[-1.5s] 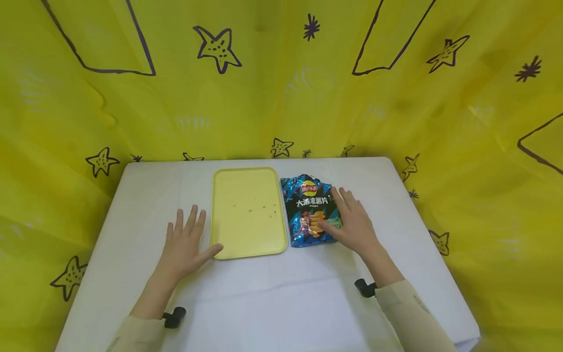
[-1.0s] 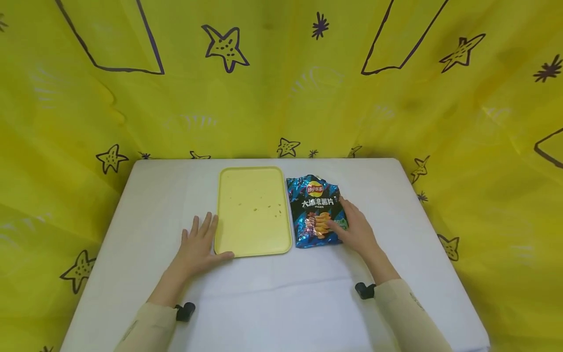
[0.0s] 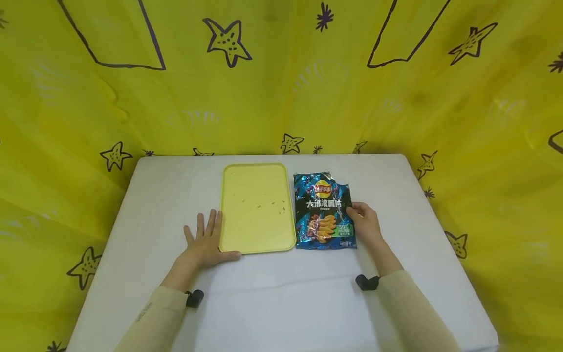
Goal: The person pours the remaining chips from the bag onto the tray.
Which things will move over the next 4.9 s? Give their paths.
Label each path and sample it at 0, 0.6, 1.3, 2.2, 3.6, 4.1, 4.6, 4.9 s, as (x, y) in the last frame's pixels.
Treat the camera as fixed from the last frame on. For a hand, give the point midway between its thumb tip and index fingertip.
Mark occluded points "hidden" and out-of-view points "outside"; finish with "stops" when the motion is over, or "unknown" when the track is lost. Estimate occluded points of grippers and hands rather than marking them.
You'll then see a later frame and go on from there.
blue Lay's chip bag: (324, 211) (316, 202) (307, 201) (296, 203) (293, 199) (290, 199) stops
right hand: (355, 206) (350, 194) (337, 187) (310, 185) (290, 184) (284, 182) (277, 179) (276, 177)

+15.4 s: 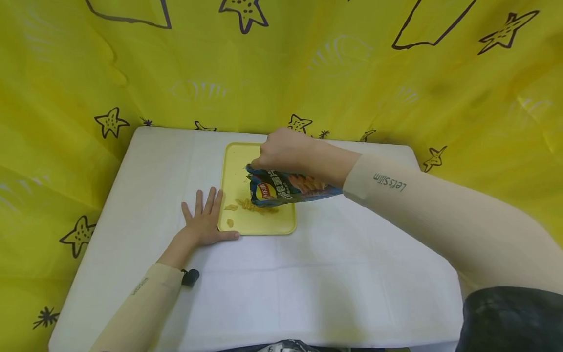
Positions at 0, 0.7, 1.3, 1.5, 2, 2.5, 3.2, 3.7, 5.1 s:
right hand: (272, 169) (271, 166) (273, 169) (270, 169) (266, 171) (265, 169) (261, 166) (266, 171) (261, 172)

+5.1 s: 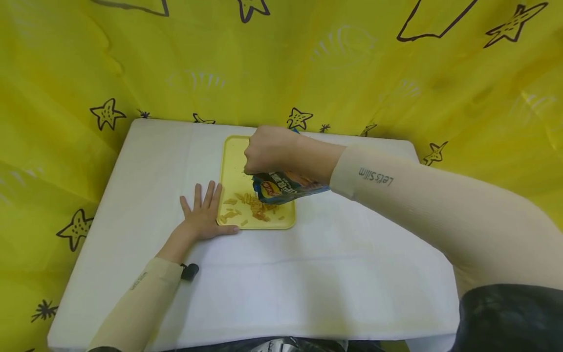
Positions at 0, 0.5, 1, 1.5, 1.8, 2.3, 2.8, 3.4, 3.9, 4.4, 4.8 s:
blue Lay's chip bag: (285, 184) (289, 181) (282, 181) (282, 181) (281, 180) (287, 180) (295, 173) (291, 180) (281, 176) (286, 175) (286, 172)
right hand: (262, 167) (265, 156) (264, 166) (264, 165) (262, 163) (271, 166) (279, 158) (272, 153) (260, 154) (269, 151) (268, 151)

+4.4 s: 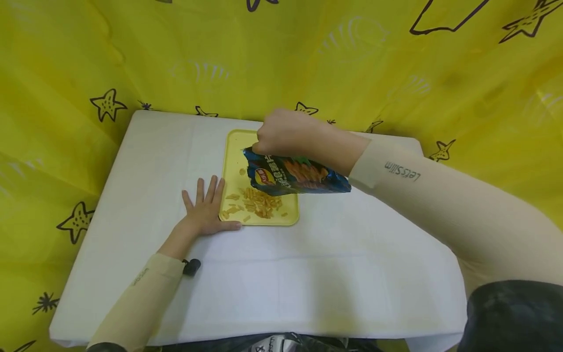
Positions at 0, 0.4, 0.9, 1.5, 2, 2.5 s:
blue Lay's chip bag: (292, 172) (292, 170) (296, 171) (304, 169) (307, 179) (338, 179)
right hand: (274, 147) (274, 147) (280, 146) (301, 148) (349, 173) (374, 188)

